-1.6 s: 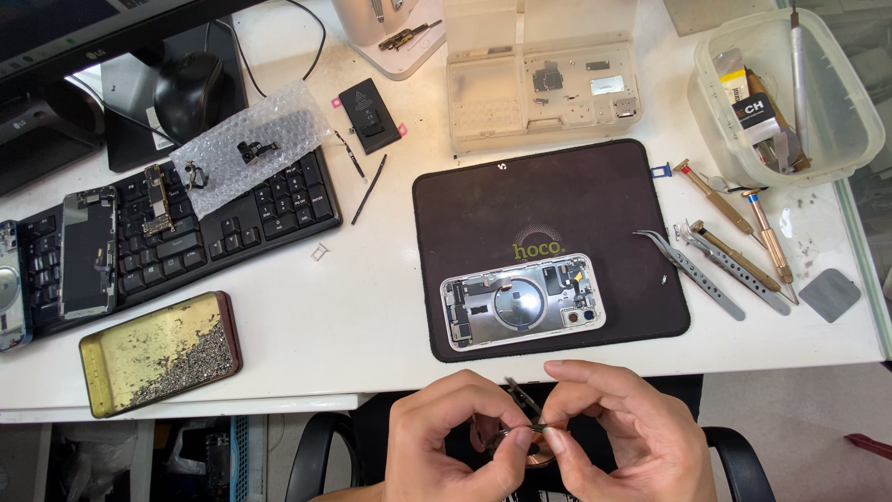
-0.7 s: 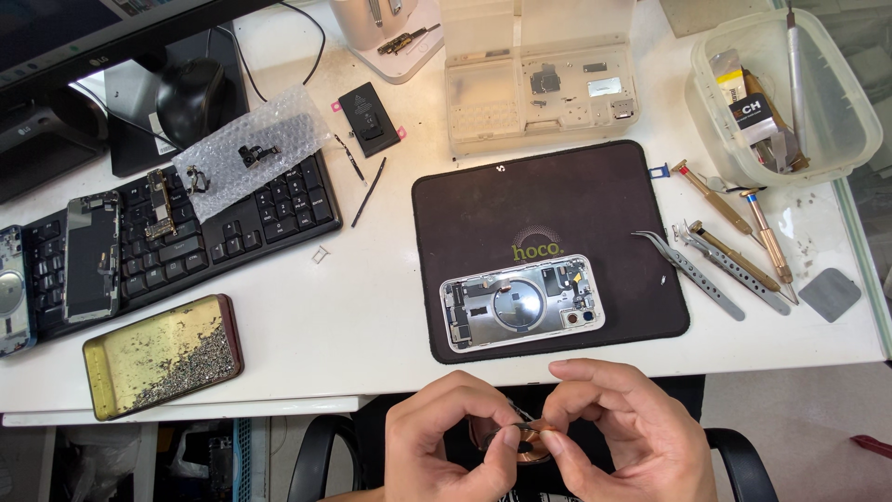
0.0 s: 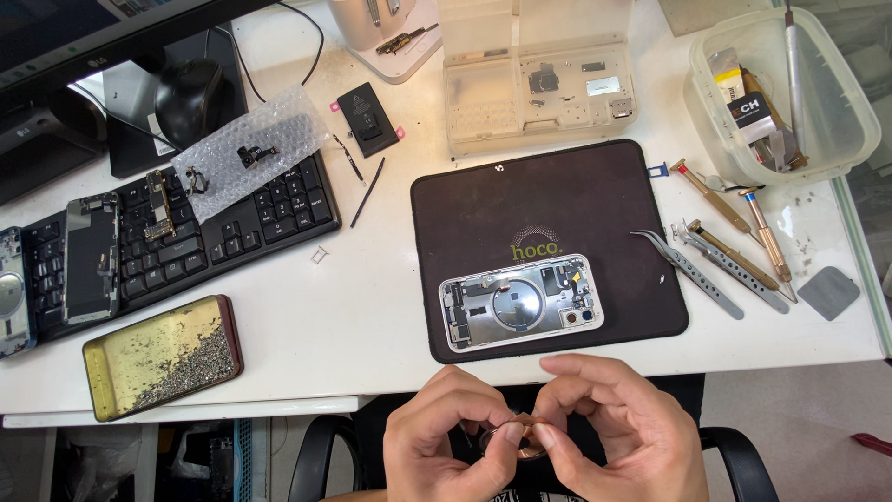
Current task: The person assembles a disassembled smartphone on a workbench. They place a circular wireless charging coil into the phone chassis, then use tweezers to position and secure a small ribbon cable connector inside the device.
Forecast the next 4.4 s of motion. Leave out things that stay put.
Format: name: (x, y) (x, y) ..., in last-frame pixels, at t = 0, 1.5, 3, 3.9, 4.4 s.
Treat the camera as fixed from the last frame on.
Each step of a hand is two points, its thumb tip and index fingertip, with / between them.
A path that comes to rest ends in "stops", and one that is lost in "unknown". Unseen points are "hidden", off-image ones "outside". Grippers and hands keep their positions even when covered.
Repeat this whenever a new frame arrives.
right hand: (541, 435)/(546, 358) (544, 434)/(549, 359) (535, 433)/(538, 416) stops

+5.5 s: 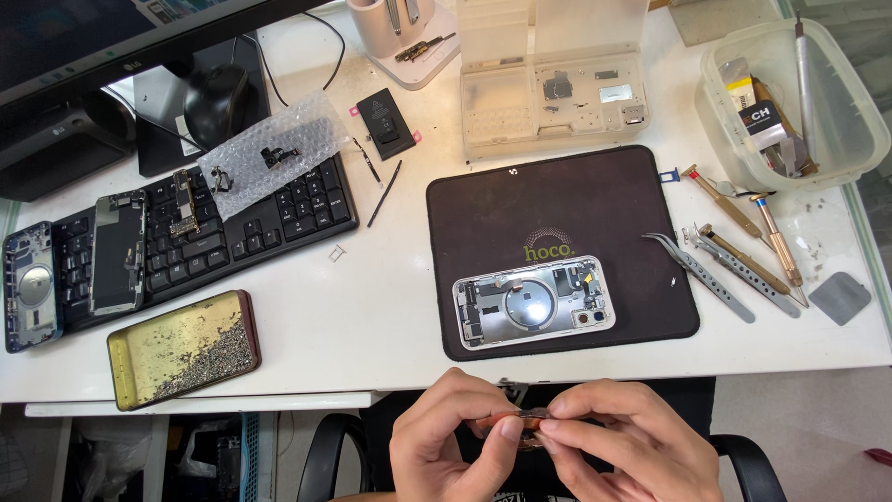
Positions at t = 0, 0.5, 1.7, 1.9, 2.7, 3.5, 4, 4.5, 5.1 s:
round copper and black wireless charging coil with flex cable: (524, 427) (522, 427) (519, 431) (521, 427) (520, 436) stops
left hand: (516, 416)/(512, 412) (513, 420)/(508, 414) (513, 424)/(504, 416) (514, 422)/(503, 412) (514, 429)/(505, 422) (515, 432)/(504, 429) (512, 429)/(502, 429) (505, 421)/(496, 424) (503, 421)/(494, 423)
right hand: (549, 432)/(551, 416) (542, 433)/(547, 417) (546, 420)/(543, 406) (544, 421)/(538, 408) (533, 420)/(536, 413) (540, 427)/(544, 421) (546, 419)/(545, 417) (546, 422)/(541, 418) (547, 427)/(550, 421)

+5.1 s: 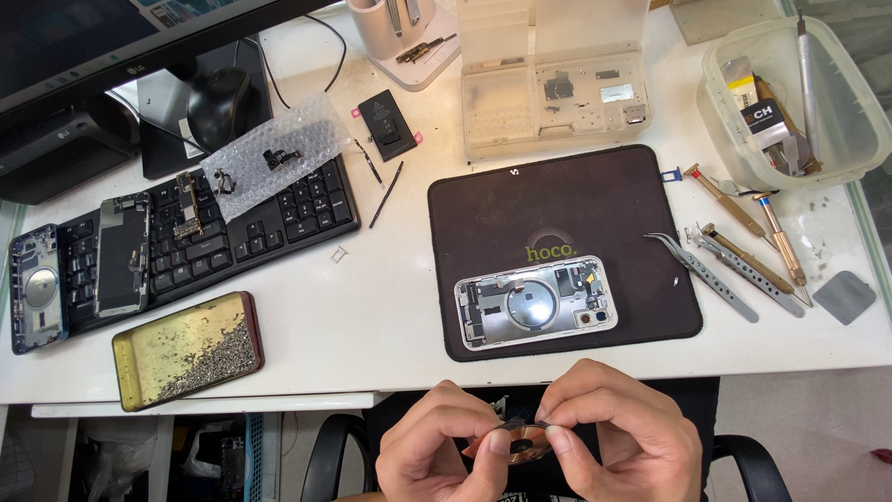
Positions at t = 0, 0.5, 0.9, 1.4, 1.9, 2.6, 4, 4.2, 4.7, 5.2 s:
round copper and black wireless charging coil with flex cable: (520, 445) (515, 450) (513, 444) (511, 432) (521, 408) (534, 394) (542, 399) (555, 410) (553, 402) (553, 399)
left hand: (504, 424)/(495, 426) (509, 448)/(504, 436) (514, 432)/(509, 429) (503, 416)/(499, 416) (495, 400)/(497, 389) (498, 409)/(504, 408) (524, 408)/(518, 398) (524, 416)/(547, 407) (525, 420)/(534, 416) (529, 400)/(529, 395)
right hand: (548, 430)/(551, 424) (543, 442)/(551, 439) (539, 440)/(540, 429) (537, 428)/(537, 422) (554, 400)/(550, 396) (573, 386)/(569, 382) (589, 411)/(576, 361) (621, 398)/(603, 363) (604, 393)/(579, 379) (584, 406)/(573, 384)

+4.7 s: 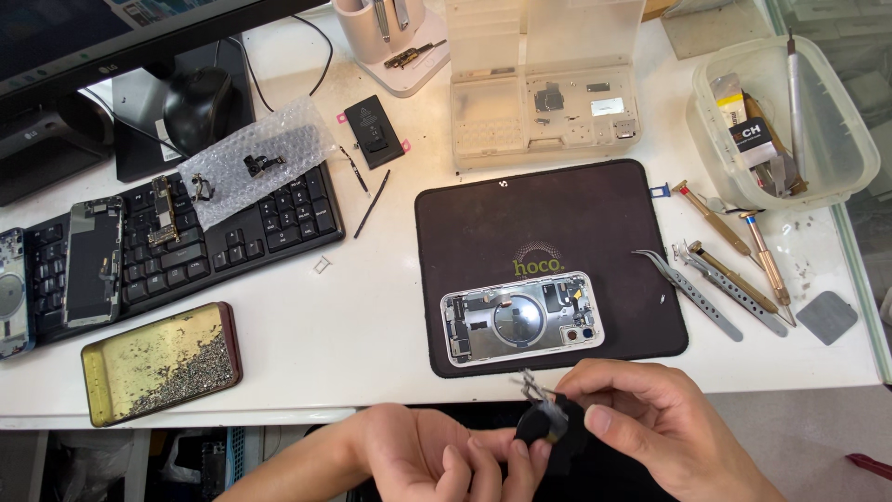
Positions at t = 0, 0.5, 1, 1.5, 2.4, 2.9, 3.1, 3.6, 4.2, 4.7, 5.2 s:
round copper and black wireless charging coil with flex cable: (539, 423) (539, 421) (555, 389) (552, 366) (549, 374) (546, 373) (542, 376) (517, 360) (517, 309) stops
left hand: (512, 439)/(521, 436) (515, 422)/(516, 416) (509, 392)/(532, 399) (525, 389)/(504, 324) (517, 368)/(509, 376) (533, 377)/(530, 379) (528, 377)/(527, 378) (517, 339)/(510, 339) (519, 295)/(517, 296) (505, 317)/(516, 283) (504, 309)/(513, 282)
right hand: (591, 411)/(566, 395) (570, 428)/(560, 405) (579, 387)/(579, 360) (575, 358)/(574, 339) (583, 374)/(579, 359) (580, 379)/(577, 366) (582, 395)/(573, 369) (619, 334)/(607, 313) (553, 297)/(537, 272) (547, 300)/(538, 277) (541, 308)/(534, 291)

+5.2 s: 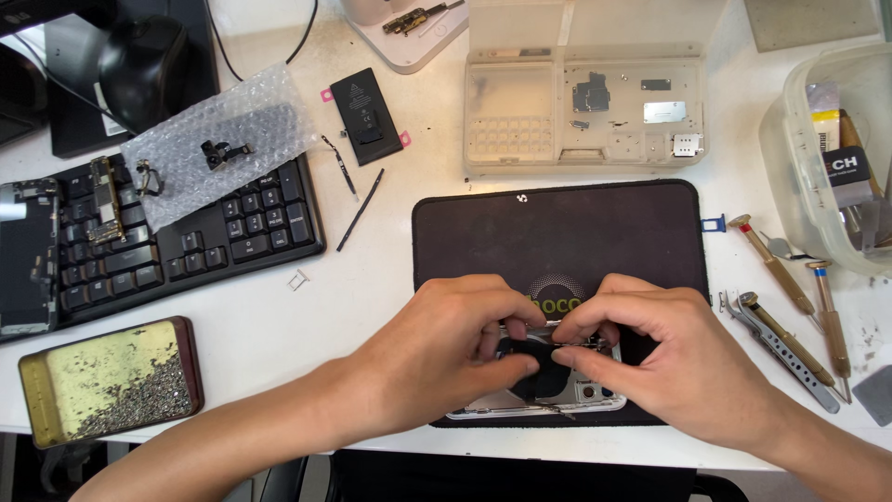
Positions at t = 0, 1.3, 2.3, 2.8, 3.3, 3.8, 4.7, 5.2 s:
round copper and black wireless charging coil with flex cable: (538, 370) (534, 379) (525, 379) (525, 377) (522, 381) stops
left hand: (523, 375)/(535, 336) (480, 376)/(505, 346) (490, 376)/(500, 348) (485, 378)/(498, 348) (495, 383)/(501, 352) (499, 385)/(504, 351) (499, 384)/(507, 351) (496, 383)/(518, 342)
right hand: (565, 363)/(557, 338) (559, 358)/(558, 346) (550, 366)/(543, 343) (552, 369)/(544, 342) (543, 369)/(538, 339) (539, 371)/(536, 338) (534, 375)/(537, 339) (534, 377)/(538, 340)

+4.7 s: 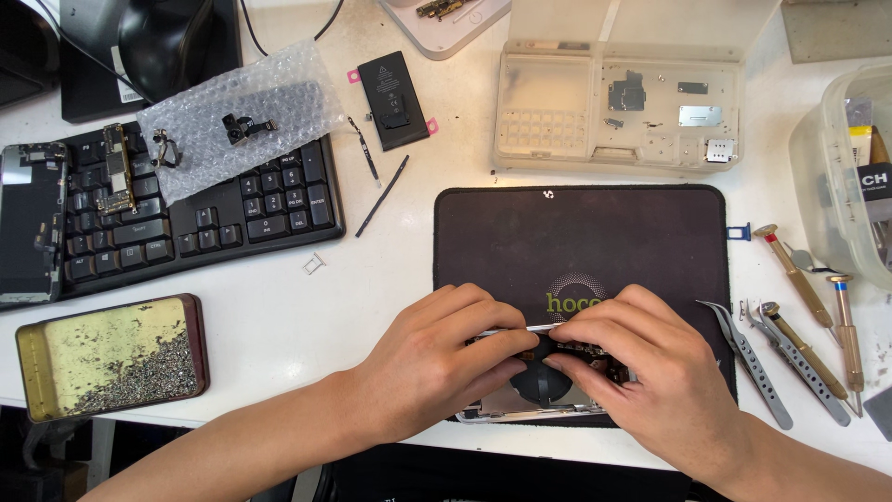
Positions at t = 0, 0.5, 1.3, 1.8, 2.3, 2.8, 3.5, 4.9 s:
left hand: (518, 376)/(530, 343) (515, 375)/(542, 335) (513, 389)/(557, 329) (515, 387)/(563, 330) (523, 405)/(561, 331) (524, 387)/(558, 328) (516, 379)/(553, 331) (525, 376)/(570, 330)
right hand: (551, 369)/(558, 333) (551, 370)/(558, 334) (617, 335)/(609, 313) (613, 336)/(607, 318) (611, 345)/(610, 322) stops

